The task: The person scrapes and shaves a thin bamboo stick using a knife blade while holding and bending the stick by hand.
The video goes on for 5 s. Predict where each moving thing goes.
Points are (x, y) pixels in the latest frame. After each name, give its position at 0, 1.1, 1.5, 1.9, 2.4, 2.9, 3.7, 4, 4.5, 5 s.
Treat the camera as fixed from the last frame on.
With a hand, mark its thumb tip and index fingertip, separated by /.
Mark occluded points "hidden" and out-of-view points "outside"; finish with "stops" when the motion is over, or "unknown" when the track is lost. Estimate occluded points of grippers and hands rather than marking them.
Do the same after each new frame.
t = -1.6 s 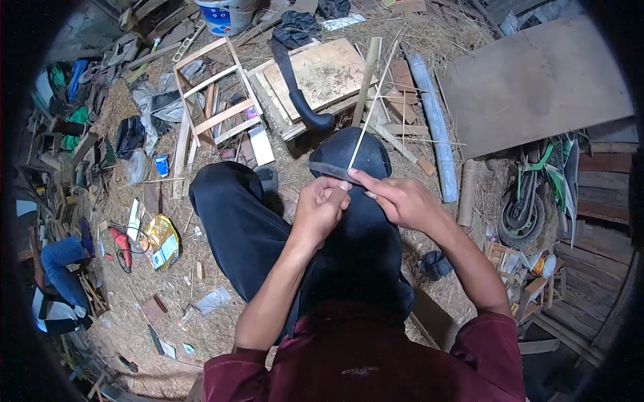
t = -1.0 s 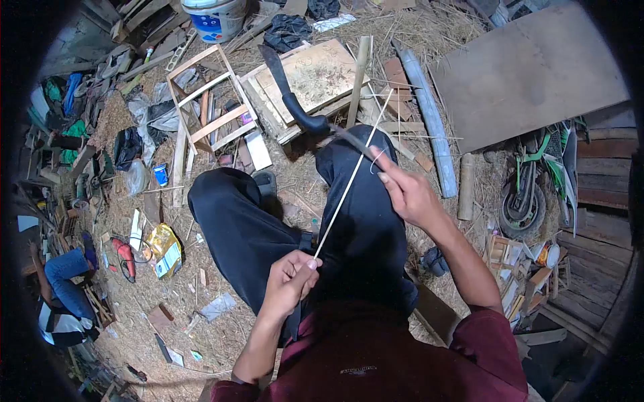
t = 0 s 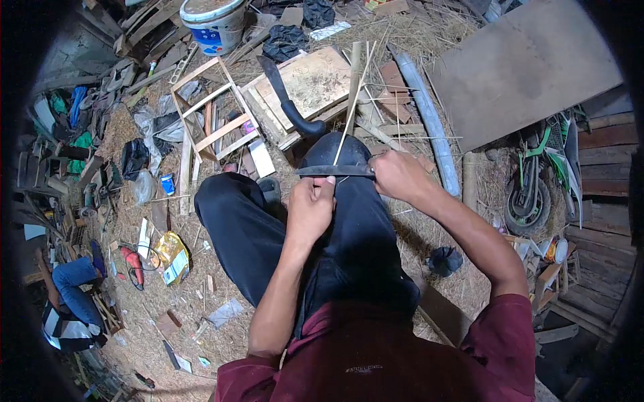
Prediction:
thin bamboo stick: (342, 141) (350, 152) (353, 147) (346, 177) (345, 154) (353, 143) (343, 172) (355, 145) (345, 168) (345, 154)
knife with dark handle: (349, 171) (357, 169) (357, 171) (367, 150) (355, 147) (337, 180) (346, 167) (336, 181) (341, 181) (335, 185)
left hand: (331, 177)/(334, 190) (327, 210)/(322, 219) (330, 210)/(326, 218) (309, 252)/(310, 258) (330, 205)/(337, 227) (331, 203)/(333, 223) (312, 238)/(313, 261) (337, 183)/(341, 208) (316, 236)/(317, 259) (328, 196)/(330, 210)
right hand: (381, 177)/(383, 173) (386, 177)/(388, 175) (386, 174)/(388, 175) (389, 171)/(396, 170) (373, 169)/(359, 136) (360, 196)/(340, 174) (363, 187)/(350, 164) (364, 200)/(339, 181) (362, 197)/(344, 174) (359, 202)/(336, 182)

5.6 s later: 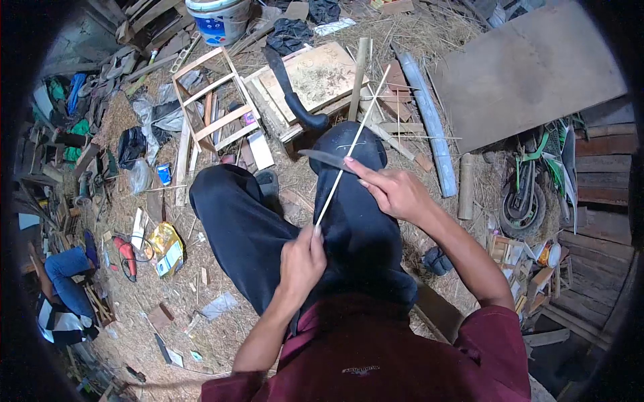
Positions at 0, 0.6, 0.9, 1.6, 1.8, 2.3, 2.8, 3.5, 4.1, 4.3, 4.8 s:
thin bamboo stick: (344, 166) (339, 183) (343, 163) (340, 186) (337, 194) (355, 154) (333, 203) (327, 180) (358, 149) (359, 140) (356, 154)
knife with dark handle: (344, 165) (351, 156) (340, 170) (349, 163) (349, 160) (351, 167) (349, 161) (368, 150) (353, 167) (350, 173) (354, 161)
left hand: (316, 229)/(317, 237) (303, 255)/(304, 260) (321, 219)/(323, 228) (307, 261)/(310, 277) (302, 273)/(303, 290) (346, 184)/(351, 198) (309, 265)/(311, 274) (312, 237)/(324, 247) (339, 193)/(345, 208) (343, 177)/(350, 195) (330, 208)/(330, 229)
right hand: (365, 186)/(348, 159) (374, 178)/(360, 150) (366, 189)/(346, 164) (373, 182)/(357, 157) (370, 181)/(358, 154) (375, 186)/(358, 160) (371, 183)/(360, 154) (382, 179)/(377, 147) (372, 190)/(357, 166) (372, 192)/(353, 169) (374, 182)/(360, 155)

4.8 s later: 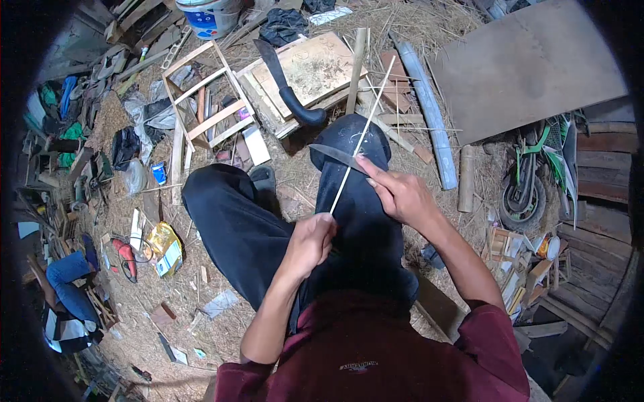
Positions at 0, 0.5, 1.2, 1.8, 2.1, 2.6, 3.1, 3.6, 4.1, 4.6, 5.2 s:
thin bamboo stick: (355, 156) (355, 161) (343, 183) (341, 205) (317, 240) (354, 160) (352, 153) (356, 147) (358, 149) (353, 159) (326, 217)
knife with dark handle: (353, 163) (355, 158) (354, 164) (361, 160) (382, 144) (351, 164) (351, 173) (352, 171) (354, 172) (353, 172) (368, 150)
left hand: (329, 212)/(330, 235) (330, 217)/(334, 239) (328, 220)/(329, 240) (320, 249)/(319, 268) (293, 282)/(292, 305) (349, 166)/(356, 183) (338, 184)/(342, 199) (339, 185)/(341, 195) (334, 200)/(335, 203) (333, 206)/(334, 212) (292, 276)/(294, 284)
right hand: (375, 184)/(360, 157) (381, 182)/(364, 157) (376, 183)/(360, 156) (383, 183)/(372, 155) (395, 171)/(389, 142) (374, 187)/(357, 161) (373, 190)/(355, 167) (379, 189)/(357, 167) (376, 188)/(357, 166) (379, 186)/(360, 162) (386, 172)/(379, 143)

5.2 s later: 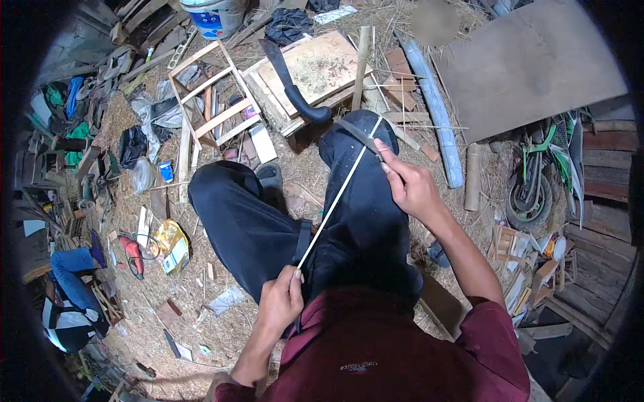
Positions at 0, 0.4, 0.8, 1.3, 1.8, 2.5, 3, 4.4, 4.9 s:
thin bamboo stick: (330, 213) (273, 165) (310, 166) (308, 169) (308, 207) (356, 204) (357, 205) (358, 199) (354, 211)
knife with dark handle: (371, 147) (391, 86) (343, 65) (326, 75) (369, 108) (365, 180) (368, 176) (412, 164) (377, 182)
left hand: (296, 271)/(298, 279) (268, 227)/(279, 246) (302, 202)/(317, 220) (305, 190)/(320, 205) (312, 169)/(327, 178) (362, 187)/(357, 207) (360, 186)/(356, 218) (360, 191)/(369, 207) (362, 202)/(366, 217)
right hand: (390, 169)/(382, 139) (370, 109)/(384, 81) (315, 87)/(319, 61) (320, 110)/(312, 93) (360, 119)/(357, 112) (403, 207)/(379, 176) (405, 203)/(378, 173) (410, 185)/(415, 170) (407, 188)/(407, 182)

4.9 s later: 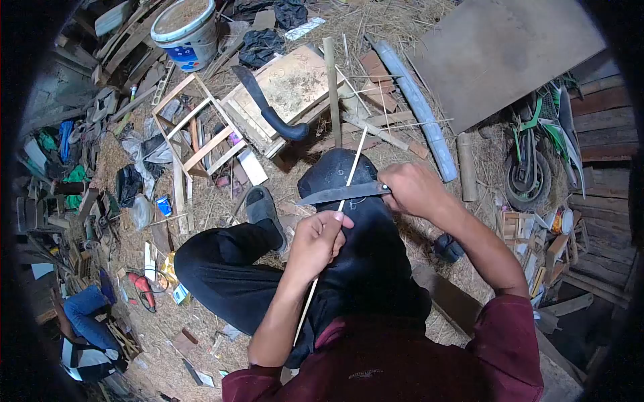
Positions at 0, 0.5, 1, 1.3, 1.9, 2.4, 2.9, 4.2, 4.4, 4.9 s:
thin bamboo stick: (335, 223) (258, 228) (206, 283) (209, 280) (223, 282) (216, 272) (215, 277) (242, 313) (226, 285) (224, 272)
knife with dark handle: (357, 191) (317, 136) (197, 253) (208, 255) (219, 260) (215, 251) (215, 252) (212, 234) (214, 248) (215, 238)
left hand: (342, 214)/(349, 227) (256, 210)/(271, 209) (198, 274)/(216, 280) (203, 271)/(211, 278) (220, 277)/(225, 285) (210, 263)/(215, 268) (210, 268)/(215, 274) (243, 314)/(251, 319) (220, 277)/(231, 282) (218, 261)/(226, 268)
right hand: (389, 192)/(388, 186) (330, 169)/(343, 156) (204, 259)/(219, 240) (214, 260)/(236, 242) (227, 264)/(245, 244) (221, 257)/(243, 234) (222, 258)/(241, 236) (222, 243)/(242, 223) (220, 249)/(241, 231) (222, 224)/(244, 223)

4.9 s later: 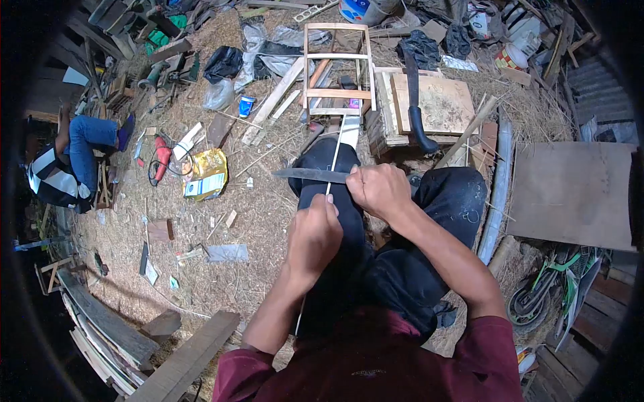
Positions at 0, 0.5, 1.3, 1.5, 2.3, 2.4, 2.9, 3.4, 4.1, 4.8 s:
thin bamboo stick: (324, 213) (320, 214) (314, 228) (305, 265) (311, 209) (310, 215) (314, 215) (304, 247) (316, 220) (310, 218)
knife with dark handle: (330, 177) (325, 180) (335, 178) (340, 173) (330, 177) (332, 178) (340, 182) (338, 189) (342, 182) (348, 166)
left hand: (330, 201)/(327, 211) (323, 210)/(318, 218) (315, 230)/(313, 236) (310, 261)/(308, 264) (311, 201)/(313, 212) (309, 214)/(311, 220) (314, 209)/(312, 217) (306, 247)/(302, 252) (318, 215)/(315, 224) (314, 214)/(316, 220)
right hand: (353, 171)/(365, 184) (348, 172)/(362, 184) (357, 174)/(369, 187) (361, 170)/(373, 184) (356, 199)/(336, 173) (357, 199)/(338, 174) (366, 202)/(346, 180) (362, 203)/(346, 180) (365, 202)/(347, 176) (369, 190)/(358, 161)

